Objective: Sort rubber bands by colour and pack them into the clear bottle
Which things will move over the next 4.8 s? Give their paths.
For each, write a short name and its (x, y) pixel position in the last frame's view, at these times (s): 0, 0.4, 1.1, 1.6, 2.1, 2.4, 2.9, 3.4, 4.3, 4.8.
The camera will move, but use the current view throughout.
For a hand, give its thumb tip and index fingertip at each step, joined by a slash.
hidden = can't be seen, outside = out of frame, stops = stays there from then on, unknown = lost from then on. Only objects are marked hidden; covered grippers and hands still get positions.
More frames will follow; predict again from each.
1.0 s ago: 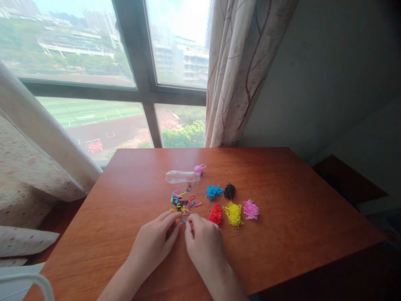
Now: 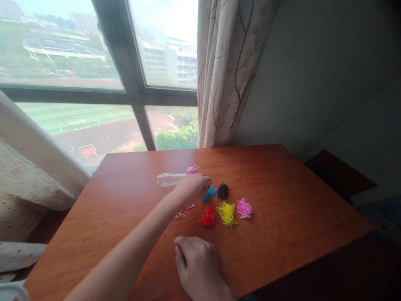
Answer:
pink rubber band: hidden hidden hidden hidden (181, 215) (182, 217) (214, 217) (185, 229) (252, 213) (248, 207)
left hand: (205, 188)/(207, 191) (198, 189)/(200, 191) (168, 216)/(170, 218) (167, 217)/(170, 218) (167, 218)/(170, 219) (166, 217)/(170, 217) (168, 218)/(171, 218) (184, 235)/(187, 233) (170, 221)/(173, 221) (165, 222)/(170, 220)
right hand: (183, 250)/(175, 251) (183, 251)/(175, 250) (185, 224)/(181, 224) (184, 218)/(183, 220) (187, 219)/(185, 221) (189, 219)/(185, 223) (221, 220)/(218, 223) (192, 232)/(187, 237) (257, 214)/(256, 216) (252, 208)/(250, 209)

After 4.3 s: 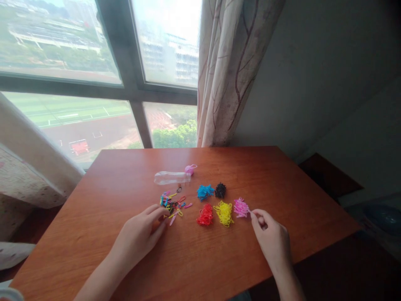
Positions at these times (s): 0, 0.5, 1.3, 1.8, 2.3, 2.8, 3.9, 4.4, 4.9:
yellow rubber band: (172, 215) (172, 215) (168, 216) (211, 218) (222, 210) hidden hidden hidden hidden
pink rubber band: (172, 221) (172, 221) (172, 221) hidden hidden hidden (180, 222) (247, 208) hidden
left hand: (167, 220)/(170, 220) (162, 221)/(167, 219) (160, 220)/(165, 221) (202, 217)/(204, 221) (220, 211)/(222, 213) (184, 205)/(187, 206) (164, 217)/(168, 217) stops
right hand: (253, 214)/(252, 216) (248, 208)/(247, 209) (202, 236)/(196, 239) (198, 245)/(194, 252) (197, 243)/(194, 251) (197, 244)/(190, 248) (188, 222)/(183, 225) (252, 210)/(250, 212) (252, 209)/(250, 209)

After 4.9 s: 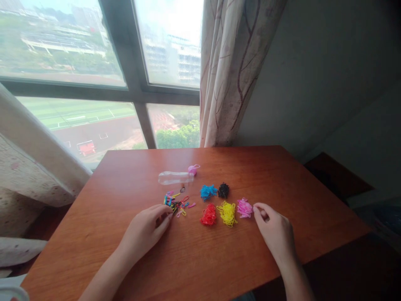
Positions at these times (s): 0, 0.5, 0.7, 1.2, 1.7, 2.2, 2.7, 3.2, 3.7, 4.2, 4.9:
yellow rubber band: (183, 212) (183, 212) (183, 212) (184, 213) (182, 216) (181, 215) (220, 211) (231, 212) hidden hidden hidden
right hand: (255, 209)/(253, 209) (221, 218)/(215, 219) (196, 226)/(191, 231) (190, 217)/(188, 218) (188, 221)/(185, 223) (188, 221)/(185, 224) (225, 218)/(220, 216) (237, 217)/(233, 214) (234, 216)/(231, 212) (199, 231)/(192, 230) (189, 241)/(181, 244)

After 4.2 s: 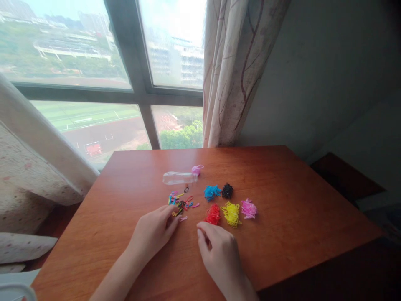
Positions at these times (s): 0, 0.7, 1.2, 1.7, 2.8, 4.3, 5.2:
pink rubber band: (184, 218) (184, 218) (184, 218) (184, 218) (184, 218) (248, 215) (253, 209)
blue rubber band: hidden hidden hidden (180, 209) (209, 191) hidden hidden
left hand: (179, 216)/(177, 217) (180, 217)/(182, 215) (181, 216)/(183, 216) (178, 214)/(179, 216) (208, 191)/(209, 194) (178, 221)/(181, 226) (178, 222)/(181, 226)
right hand: (204, 231)/(196, 229) (194, 241)/(186, 243) (194, 241)/(186, 243) (194, 241)/(186, 244) (193, 241)/(187, 244) (254, 216)/(252, 217) (257, 210)/(256, 211)

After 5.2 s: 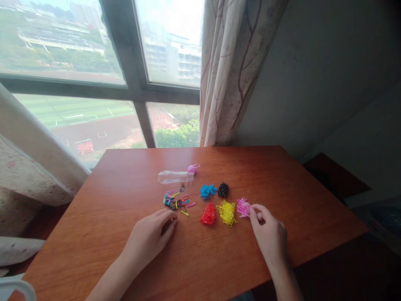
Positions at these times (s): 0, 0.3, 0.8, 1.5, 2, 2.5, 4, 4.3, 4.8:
yellow rubber band: (184, 212) (184, 212) (184, 212) (183, 214) (190, 216) (227, 205) hidden hidden hidden
black rubber band: (182, 189) (182, 189) (182, 189) (182, 189) (182, 189) (182, 189) (182, 189) (182, 191) (178, 199)
left hand: (173, 222)/(176, 226) (173, 221)/(176, 226) (176, 219)/(180, 217) (178, 216)/(181, 216) (183, 215)/(186, 216) (222, 206)/(224, 208) (168, 212)/(172, 215) (165, 213)/(171, 212) (163, 212)/(168, 211)
right hand: (252, 209)/(251, 210) (252, 210)/(251, 210) (198, 233)/(192, 235) (194, 236)/(189, 242) (194, 239)/(189, 245) (193, 245)/(190, 252) (187, 205)/(184, 202) (186, 197)/(183, 195) (185, 197)/(184, 198)

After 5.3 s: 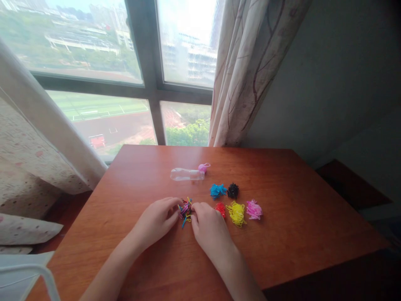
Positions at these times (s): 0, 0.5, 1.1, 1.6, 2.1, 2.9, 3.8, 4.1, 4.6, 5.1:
yellow rubber band: (188, 219) (190, 219) (198, 227) (196, 225) (197, 227) (246, 215) hidden hidden hidden hidden
blue rubber band: (184, 222) (184, 222) (193, 228) (191, 226) (191, 226) (191, 226) (189, 229) (206, 209) (227, 184) hidden
left hand: (178, 211)/(185, 210) (175, 216)/(177, 218) (175, 219)/(178, 222) (175, 218)/(177, 220) (175, 218)/(177, 221) (176, 220)/(177, 223) (173, 228)/(175, 234) (190, 210)/(191, 214) (226, 179)/(226, 171) (212, 185)/(213, 183)
right hand: (195, 215)/(191, 215) (193, 223)/(190, 225) (202, 231)/(198, 236) (198, 228)/(195, 234) (202, 231)/(199, 237) (249, 217)/(245, 218) (206, 237)/(200, 242) (202, 242)/(197, 247) stops

